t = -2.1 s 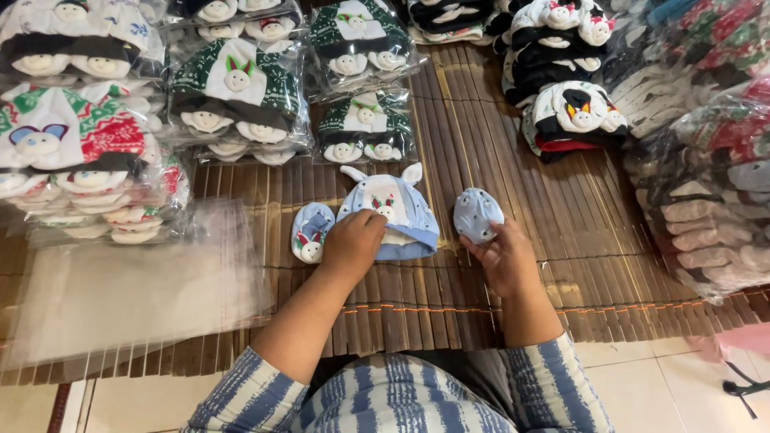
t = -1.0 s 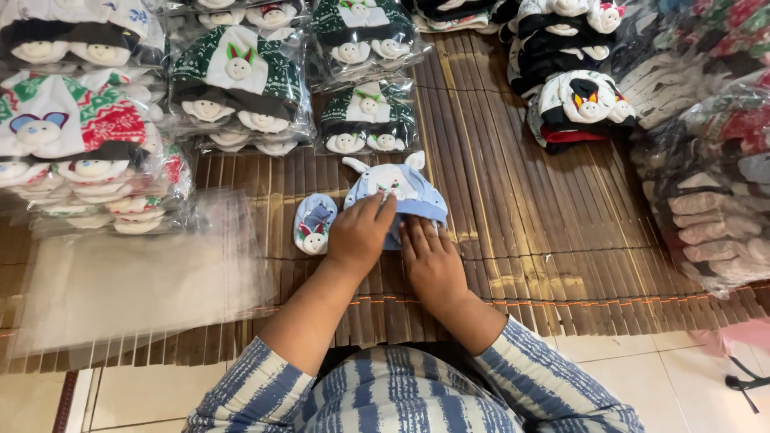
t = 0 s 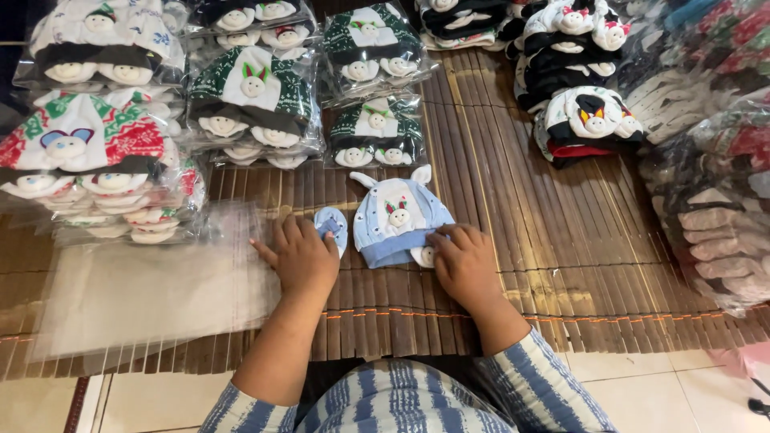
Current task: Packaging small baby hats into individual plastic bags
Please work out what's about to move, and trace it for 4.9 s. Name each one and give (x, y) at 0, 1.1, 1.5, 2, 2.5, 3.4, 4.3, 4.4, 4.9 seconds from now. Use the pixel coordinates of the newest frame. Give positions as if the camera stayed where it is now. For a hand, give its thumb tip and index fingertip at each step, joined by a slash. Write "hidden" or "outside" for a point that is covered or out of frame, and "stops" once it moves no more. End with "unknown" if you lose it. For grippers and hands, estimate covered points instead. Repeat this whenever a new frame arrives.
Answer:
light blue baby bootie: (331, 229) (477, 222) (448, 221) (391, 241) (384, 253) hidden (393, 256) stops
left hand: (326, 237)/(305, 221) (386, 266)/(387, 241) (384, 242)/(378, 239) (373, 233)/(370, 232) (363, 248)/(368, 238) (368, 256)/(374, 239) (392, 269)/(386, 247) (393, 274)/(391, 254) (389, 267)/(389, 251)
right hand: (438, 249)/(429, 237) (496, 228)/(500, 224) (444, 242)/(460, 215) (388, 271)/(376, 250) (395, 264)/(388, 239) (383, 269)/(374, 249) (444, 262)/(442, 241) (444, 258)/(444, 238) (441, 246)/(442, 238)

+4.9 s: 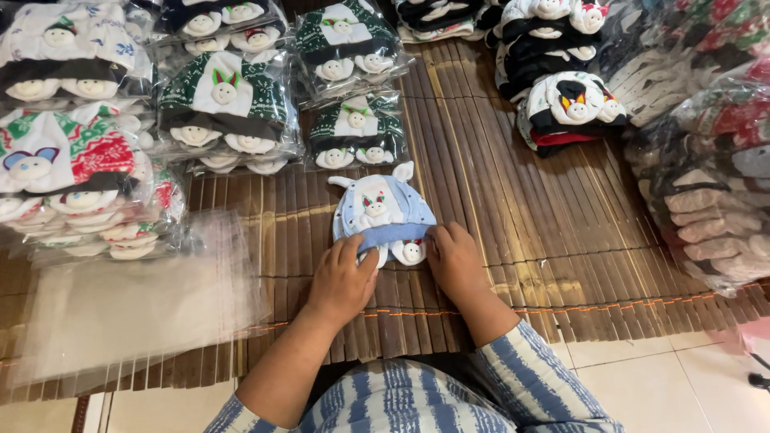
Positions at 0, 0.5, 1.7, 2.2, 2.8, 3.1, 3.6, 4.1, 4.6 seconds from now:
left hand: (375, 267)/(374, 251) (376, 266)/(375, 250) (376, 266)/(375, 250) (376, 266)/(375, 251) (373, 267)/(373, 253) (373, 267)/(373, 253) (348, 252)/(343, 226) (367, 261)/(373, 234) (346, 247)/(329, 230)
right hand: (427, 242)/(427, 234) (428, 237)/(431, 235) (428, 237)/(427, 223) (427, 243)/(431, 236) (434, 251)/(431, 246) (435, 254)/(429, 246) (435, 246)/(417, 230) (390, 264)/(385, 243) (399, 245)/(387, 218)

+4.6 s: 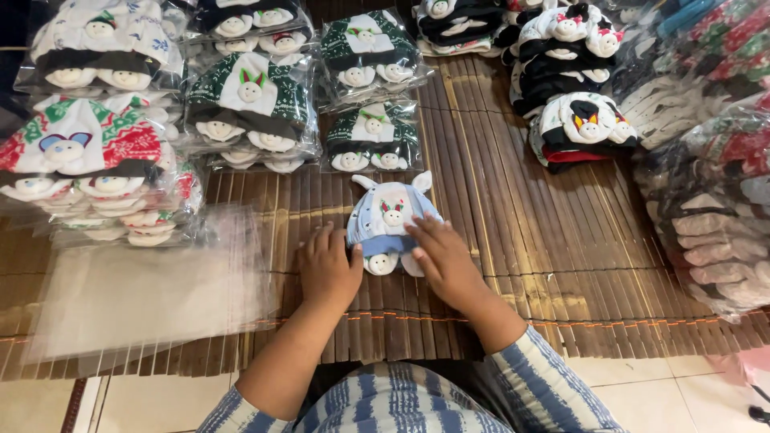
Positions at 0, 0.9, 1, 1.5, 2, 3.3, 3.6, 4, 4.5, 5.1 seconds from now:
light blue baby hat with ears: (392, 219) (399, 223) (399, 224) (400, 224) (399, 224) (390, 212) (387, 211) (388, 211) (471, 203) (496, 211)
clear plastic bag: hidden hidden hidden hidden hidden hidden (160, 284) (214, 282) (362, 236) (395, 229)
left hand: (360, 249)/(345, 232) (367, 243)/(351, 242) (368, 244)/(351, 240) (372, 234)/(350, 233) (383, 232)/(351, 228) (326, 246)/(298, 228) (258, 267)/(222, 254) (291, 257)/(283, 252) (392, 242)/(396, 216) (395, 259)/(411, 243)
right hand: (413, 251)/(404, 224) (429, 254)/(447, 242) (430, 260)/(446, 242) (434, 245)/(450, 233) (415, 232)/(441, 230) (385, 243)/(380, 220) (378, 243)/(374, 221) (387, 243)/(381, 218) (486, 215)/(492, 196) (503, 219)/(513, 200)

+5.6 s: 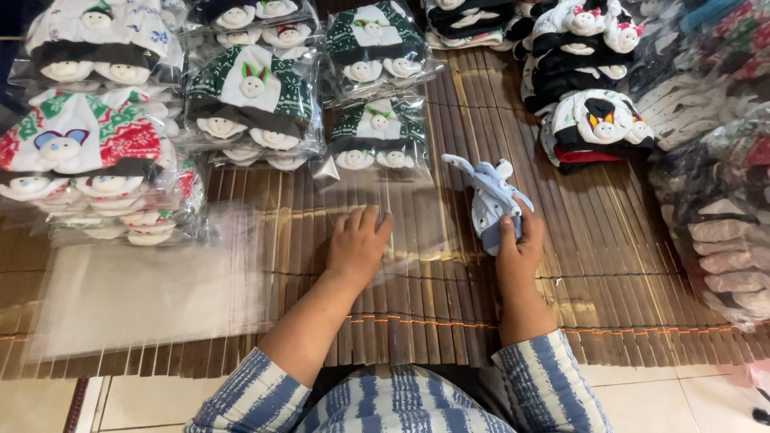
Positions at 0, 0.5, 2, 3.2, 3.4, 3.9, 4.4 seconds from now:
light blue baby hat with ears: (497, 207) (496, 209) (496, 207) (455, 269) (463, 256) (462, 249) (440, 242)
left hand: (385, 227)/(392, 216) (421, 280)/(419, 270) (389, 249)/(393, 230) (402, 241)/(403, 227) (401, 245)/(408, 229) (400, 235)/(401, 236) (412, 248)/(411, 242)
right hand: (503, 216)/(513, 195) (501, 218)/(511, 197) (500, 218)/(511, 197) (478, 288)/(465, 265) (478, 273)/(473, 247) (472, 264)/(477, 239) (442, 282)/(440, 255)

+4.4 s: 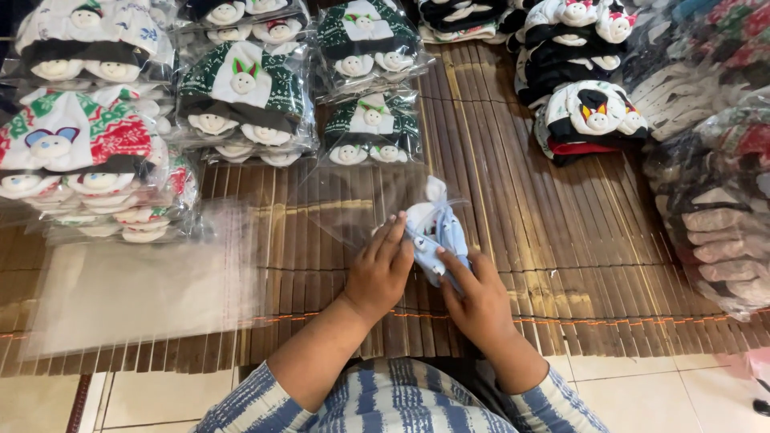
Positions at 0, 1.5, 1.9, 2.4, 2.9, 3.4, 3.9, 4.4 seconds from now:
light blue baby hat with ears: (437, 238) (413, 224) (407, 226) (412, 226) (405, 221) (399, 213) (387, 209) (384, 205)
light blue baby bootie: hidden hidden hidden hidden hidden (440, 237) (427, 228) (421, 228)
clear plastic bag: (375, 213) (407, 226) (401, 229) (404, 229) (401, 231) (401, 230) (396, 228) (397, 224)
left hand: (409, 245)/(407, 239) (436, 291)/(439, 289) (417, 287)/(427, 286) (425, 297)/(433, 297) (429, 303)/(430, 300) (425, 303)/(429, 301) (424, 299)/(426, 297) (435, 313)/(424, 300)
right hand: (440, 279)/(437, 252) (438, 264)/(458, 229) (415, 281)/(430, 242) (414, 284)/(399, 252) (403, 285)/(383, 251) (394, 268)/(386, 237) (388, 265)/(380, 231) (396, 255)/(389, 238)

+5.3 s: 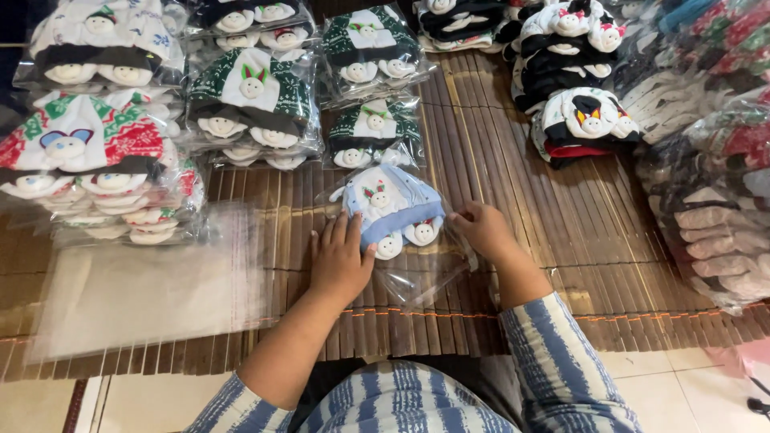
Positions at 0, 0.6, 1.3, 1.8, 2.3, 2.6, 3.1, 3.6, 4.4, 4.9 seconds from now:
light blue baby hat with ears: (391, 204) (398, 212) (403, 215) (399, 215) (396, 216) (399, 213) (398, 214) (397, 211) (397, 210) (400, 202)
light blue baby bootie: (422, 231) (416, 257) (422, 262) (421, 261) (420, 258) (421, 256) (419, 256) (417, 255) (416, 255) (423, 236)
light blue baby bootie: (387, 245) (378, 253) (382, 257) (381, 257) (379, 256) (381, 253) (379, 253) (378, 249) (377, 249) (378, 230)
clear plastic bag: (401, 231) (401, 246) (407, 249) (406, 248) (403, 247) (405, 244) (403, 243) (402, 242) (401, 241) (402, 215)
left hand: (372, 248)/(357, 214) (366, 233)/(357, 204) (360, 231)/(351, 206) (352, 231)/(338, 227) (357, 235)/(339, 234) (355, 256)/(341, 263) (350, 262)/(334, 253) (355, 267)/(340, 248) (354, 266)/(344, 249) (348, 247)/(337, 225)
right hand: (455, 219)/(459, 220) (443, 207)/(447, 210) (453, 203)/(456, 208) (447, 217)/(455, 223) (444, 223)/(459, 225) (455, 248)/(463, 247) (461, 253)/(463, 252) (460, 264)/(461, 260) (454, 262)/(456, 257) (466, 240)/(464, 238)

